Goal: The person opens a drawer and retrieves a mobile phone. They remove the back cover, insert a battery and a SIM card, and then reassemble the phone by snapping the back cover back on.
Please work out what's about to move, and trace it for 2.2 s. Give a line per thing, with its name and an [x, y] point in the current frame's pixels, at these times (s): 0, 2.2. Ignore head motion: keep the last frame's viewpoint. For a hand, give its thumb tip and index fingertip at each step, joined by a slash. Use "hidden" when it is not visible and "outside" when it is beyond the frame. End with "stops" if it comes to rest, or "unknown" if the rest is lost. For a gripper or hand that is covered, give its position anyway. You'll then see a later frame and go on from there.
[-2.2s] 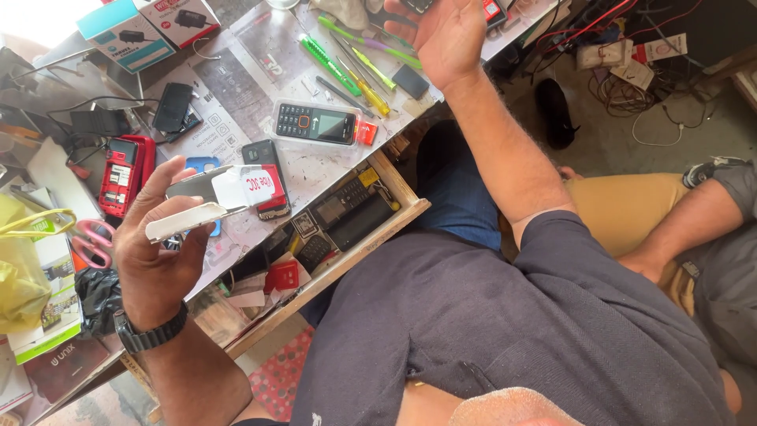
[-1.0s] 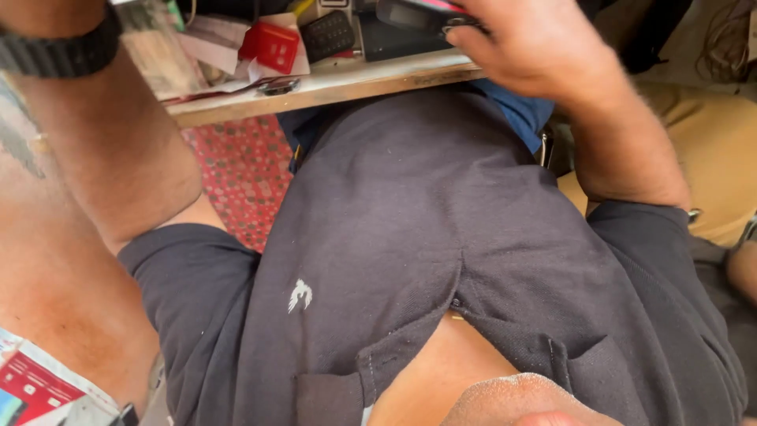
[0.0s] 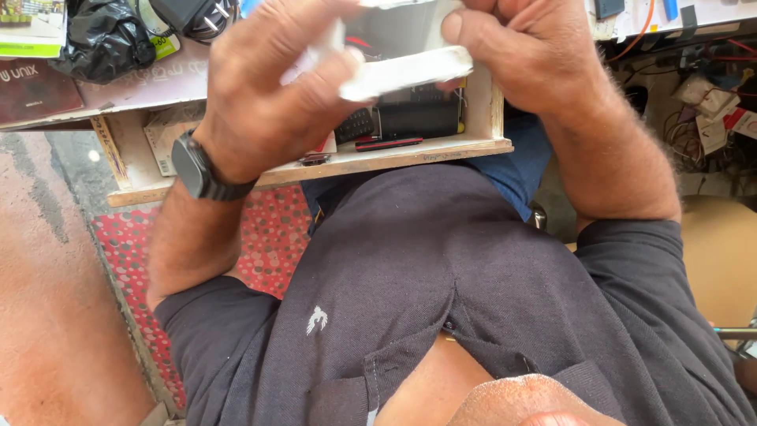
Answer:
white and red cardboard phone box: [402, 50] [377, 15]
left hand: [353, 95]/[343, 55] [426, 82]/outside
right hand: [441, 19]/[447, 39] [570, 44]/[558, 2]

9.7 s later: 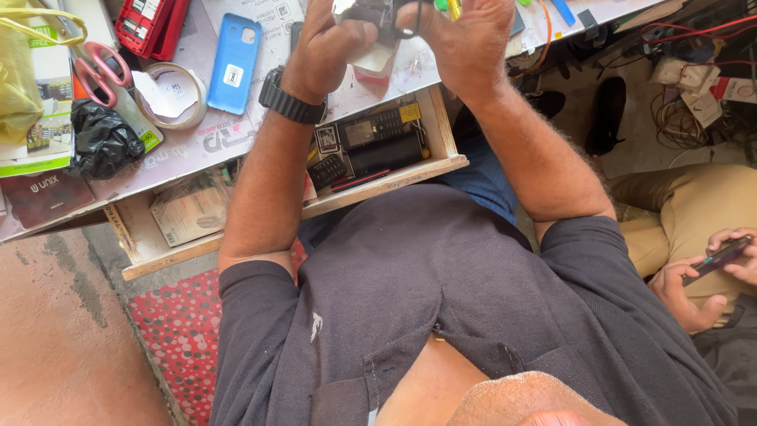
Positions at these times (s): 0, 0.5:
right hand: [402, 13]/outside [396, 28]/[399, 7]

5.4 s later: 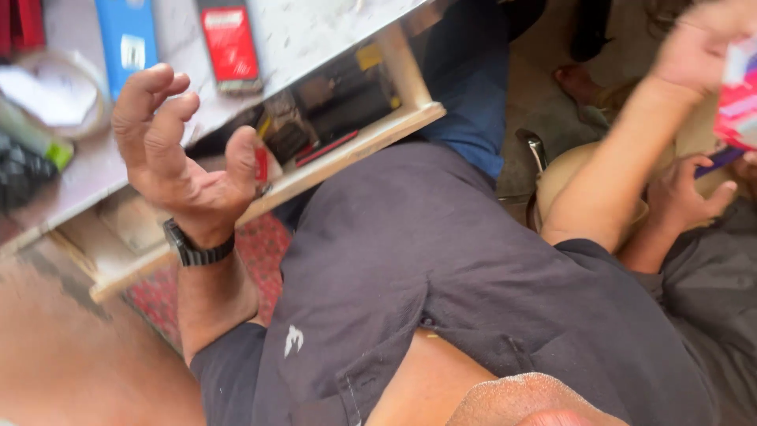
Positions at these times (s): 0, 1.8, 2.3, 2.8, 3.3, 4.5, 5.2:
black phone with exposed red battery: [229, 43] [229, 43] [229, 43] [240, 33] [222, 16] [215, 14] [215, 14]

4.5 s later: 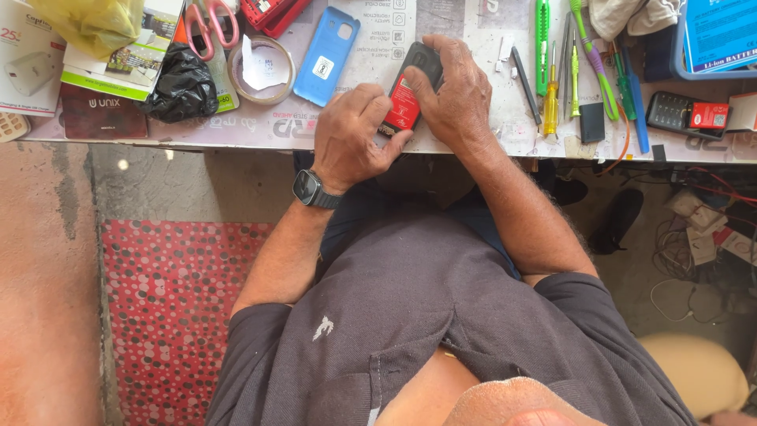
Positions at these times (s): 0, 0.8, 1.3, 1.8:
black phone with exposed red battery: [409, 88] [415, 89] [418, 112] [436, 108]
left hand: [405, 136]/[389, 108] [411, 138]/[395, 82] [415, 129]/[408, 100] [431, 122]/[440, 89]
right hand: [407, 68]/[426, 38] [434, 44]/[436, 27] unknown

